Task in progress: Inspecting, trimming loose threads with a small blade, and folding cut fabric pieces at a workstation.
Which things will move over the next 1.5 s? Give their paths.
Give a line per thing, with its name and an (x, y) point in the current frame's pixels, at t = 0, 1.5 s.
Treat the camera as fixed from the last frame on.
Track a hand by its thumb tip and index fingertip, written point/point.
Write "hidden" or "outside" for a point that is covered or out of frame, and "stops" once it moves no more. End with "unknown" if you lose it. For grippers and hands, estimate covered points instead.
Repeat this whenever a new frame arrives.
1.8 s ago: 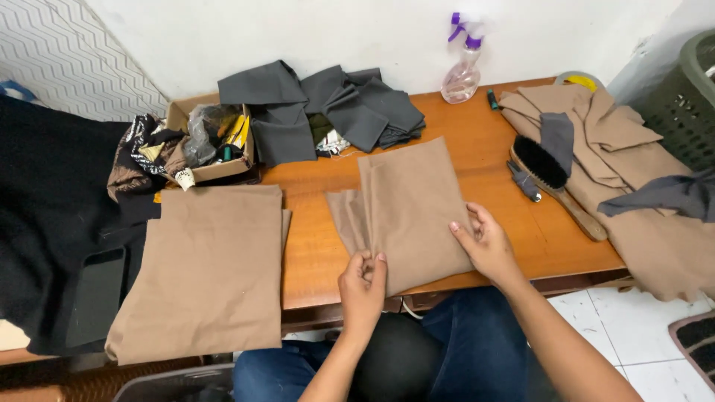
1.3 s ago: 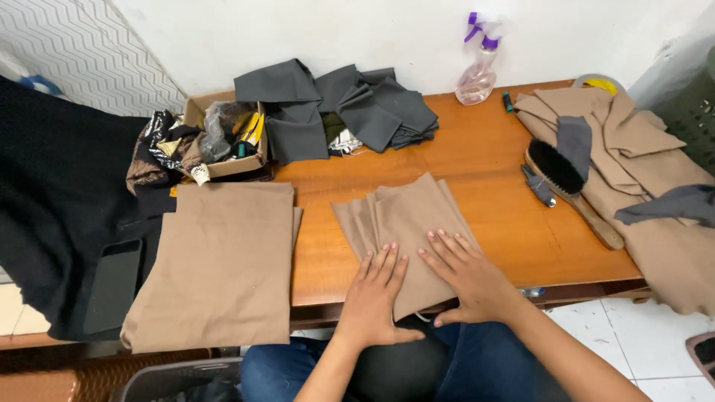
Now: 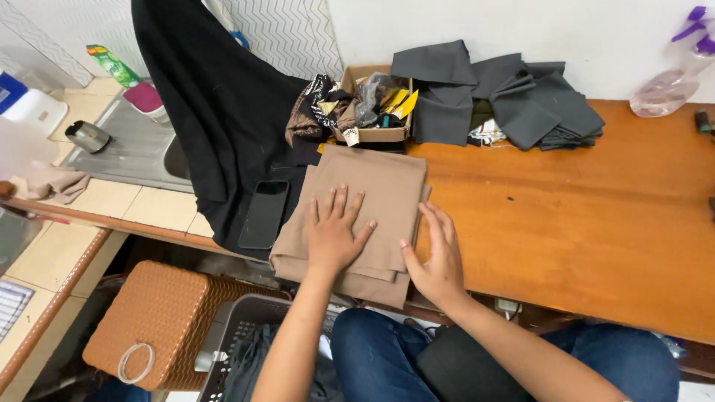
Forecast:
left hand: (374, 217)/(360, 189) (262, 228)/(253, 239)
right hand: (399, 245)/(418, 208) (631, 304)/(630, 300)

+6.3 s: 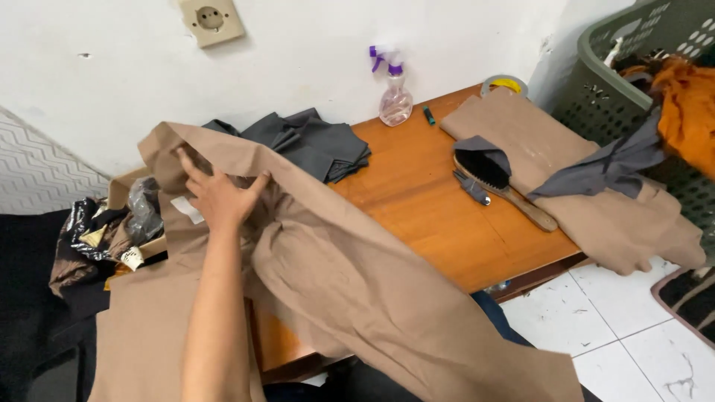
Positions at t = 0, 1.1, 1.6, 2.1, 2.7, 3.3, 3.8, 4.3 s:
tan fabric piece with white label: (352, 274) (314, 239) (334, 264) (340, 295) (346, 335) (371, 341) (377, 341) (380, 346)
left hand: (272, 173)/(216, 164) (297, 111)/(292, 85) (342, 305)/(326, 272) outside/(351, 389) outside outside outside outside/(323, 397)

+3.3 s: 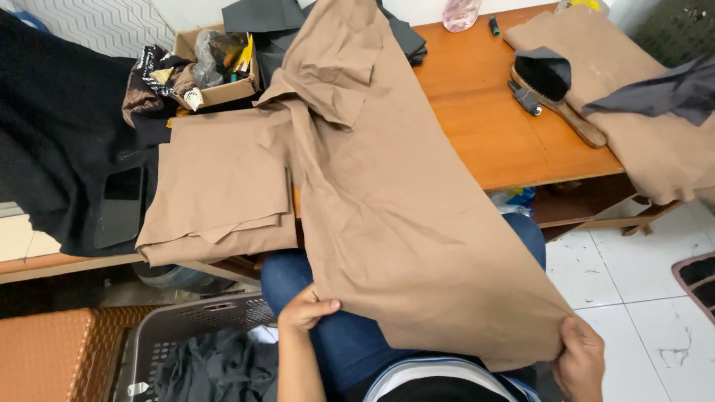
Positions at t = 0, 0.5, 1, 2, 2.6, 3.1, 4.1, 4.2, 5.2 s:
tan fabric piece with white label: (397, 212) (402, 213) (404, 217) (370, 191) (379, 207) (393, 217) (459, 270) (471, 268) (454, 245)
left hand: (336, 307)/(344, 285) (341, 297)/(351, 281) (344, 273)/(345, 251) (317, 297)/(338, 280) (298, 264)/(314, 249) (313, 279)/(325, 270) (366, 268)/(338, 246) (432, 260)/(417, 195) (349, 233)/(347, 222)
right hand: (571, 320)/(557, 308) (623, 329)/(609, 340) (562, 340)/(603, 361) (342, 59)/(327, 27) (520, 190)/(511, 195) (488, 281)/(490, 279) (587, 343)/(567, 338) (577, 342)/(558, 342) (469, 183)/(471, 158)

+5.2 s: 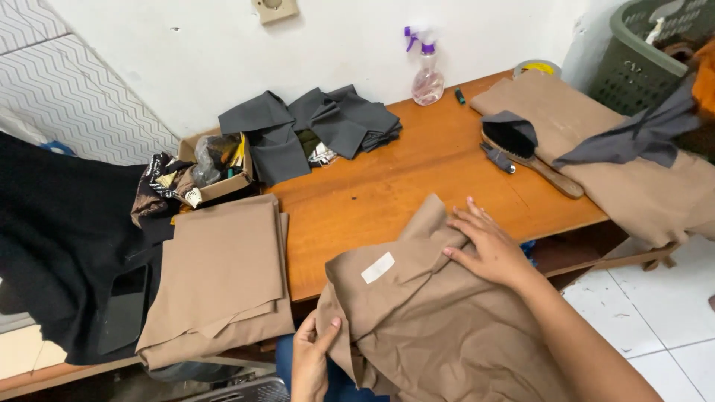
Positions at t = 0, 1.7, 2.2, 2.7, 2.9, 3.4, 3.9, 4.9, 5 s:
tan fabric piece with white label: (441, 318) hidden (132, 365) (313, 360) (355, 343) (346, 282) (356, 251) (341, 273) (341, 273)

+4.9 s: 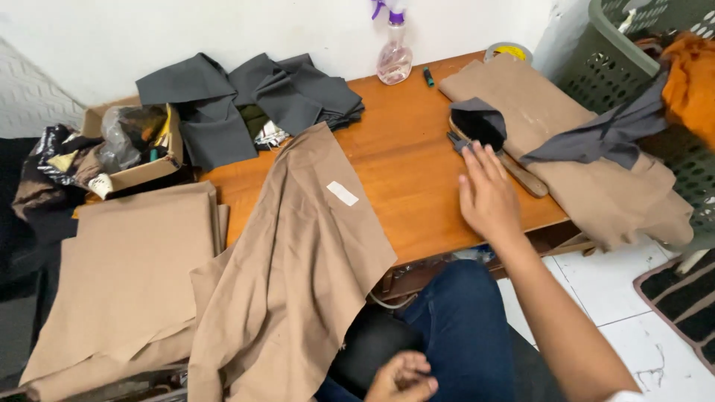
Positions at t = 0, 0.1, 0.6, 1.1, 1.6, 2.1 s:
tan fabric piece with white label: (290, 268) (290, 268) (294, 278) (311, 272) (309, 268) (311, 261)
gray thread snips: (459, 143) (459, 143) (470, 170) (488, 333) (426, 301) (429, 311)
left hand: (435, 380)/(426, 361) (423, 343)/(409, 320) (370, 274)/(390, 296) (393, 292)/(406, 307) (409, 303)/(423, 314) (403, 290)/(401, 305)
right hand: (463, 176)/(465, 149) (453, 165)/(459, 140) (461, 184)/(477, 168) (466, 345)/(465, 327) (432, 285)/(410, 290) (429, 286)/(417, 312)

